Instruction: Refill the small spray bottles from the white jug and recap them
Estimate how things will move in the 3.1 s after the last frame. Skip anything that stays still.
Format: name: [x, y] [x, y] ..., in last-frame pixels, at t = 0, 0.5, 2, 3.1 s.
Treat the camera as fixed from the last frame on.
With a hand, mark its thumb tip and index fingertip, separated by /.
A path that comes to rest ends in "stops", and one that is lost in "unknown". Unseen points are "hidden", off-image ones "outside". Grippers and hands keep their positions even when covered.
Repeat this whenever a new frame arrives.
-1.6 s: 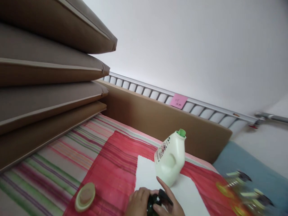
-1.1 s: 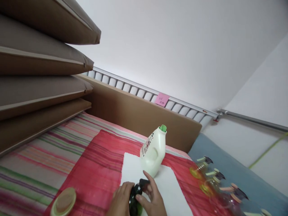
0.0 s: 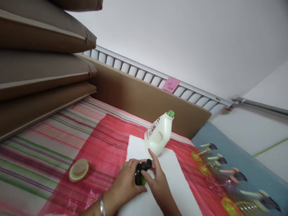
dark green round bottle: [140, 176] [141, 177] [140, 175] [134, 178]
black pump head with tube: [147, 164] [148, 166] [172, 154] [155, 149]
left hand: [146, 188]/[143, 164] [145, 186]/[143, 164] [145, 192]/[139, 161] [134, 157]/[134, 144]
right hand: [144, 169]/[148, 151] [143, 170]/[147, 152] [174, 153]/[178, 145] [155, 149]/[157, 144]

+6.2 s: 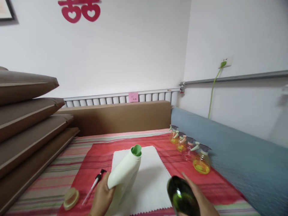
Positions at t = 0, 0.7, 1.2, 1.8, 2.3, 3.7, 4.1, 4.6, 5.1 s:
white jug with green spout: [123, 179] [130, 169] [131, 167] [132, 167] [133, 167] [127, 169] [118, 163] [122, 160] [122, 161]
dark green round bottle: hidden [156, 145] [157, 143] [156, 142] [156, 142] [149, 144] [157, 180] [146, 193] [137, 195]
left hand: [114, 182]/[116, 177] [120, 167]/[123, 166] [123, 164]/[125, 163] [123, 164]/[126, 162] [124, 164]/[127, 161] [118, 173]/[121, 169] [111, 167]/[110, 164] [120, 171]/[117, 167] [100, 178]/[100, 175]

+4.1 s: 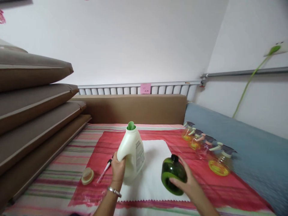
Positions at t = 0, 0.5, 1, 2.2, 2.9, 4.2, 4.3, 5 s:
dark green round bottle: [174, 176] [159, 185] [149, 185] stops
black pump head with tube: [109, 163] [109, 163] [112, 161] [147, 154] [146, 169] [148, 173] [147, 173] [145, 171]
left hand: [124, 156]/[123, 153] [133, 161]/[129, 156] [112, 164]/[112, 160] [149, 159]/[146, 150] [150, 176]/[148, 166] [151, 179]/[148, 171] [151, 179]/[149, 171] [150, 176]/[150, 170]
right hand: [171, 174]/[179, 157] [159, 192]/[162, 168] [148, 193]/[152, 172] [148, 196]/[151, 171] [147, 193]/[151, 171] unknown

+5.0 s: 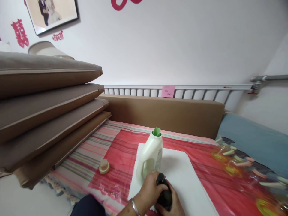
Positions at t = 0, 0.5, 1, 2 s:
dark green round bottle: [165, 197] [159, 195] [144, 202] [145, 206]
black pump head with tube: [161, 179] [160, 177] [147, 187] [154, 193]
left hand: [166, 187]/[166, 180] [162, 210]/[153, 175] outside/[139, 185] outside/[143, 188]
right hand: [160, 200]/[167, 182] [155, 203]/[164, 179] [147, 209]/[150, 186] [150, 197]/[149, 188]

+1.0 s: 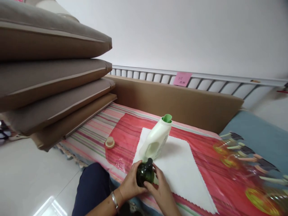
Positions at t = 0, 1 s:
black pump head with tube: [149, 163] [156, 169]
right hand: [148, 180]/[151, 163] [153, 172]/[152, 165]

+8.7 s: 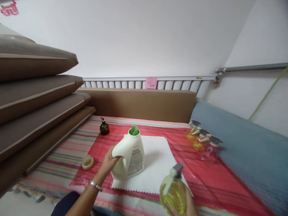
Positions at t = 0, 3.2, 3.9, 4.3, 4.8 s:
white jug with green spout: [130, 155] [130, 155] [140, 160] stops
yellow translucent spray bottle: [173, 195] hidden [192, 152] [187, 144] [182, 135]
grey and pale green trigger spray head: [177, 170] [112, 151] [125, 148] [128, 147] [129, 147]
left hand: [121, 155]/[120, 147] [120, 155]/[120, 147] [127, 156]/[133, 145] [129, 155]/[135, 143] [129, 156]/[136, 143]

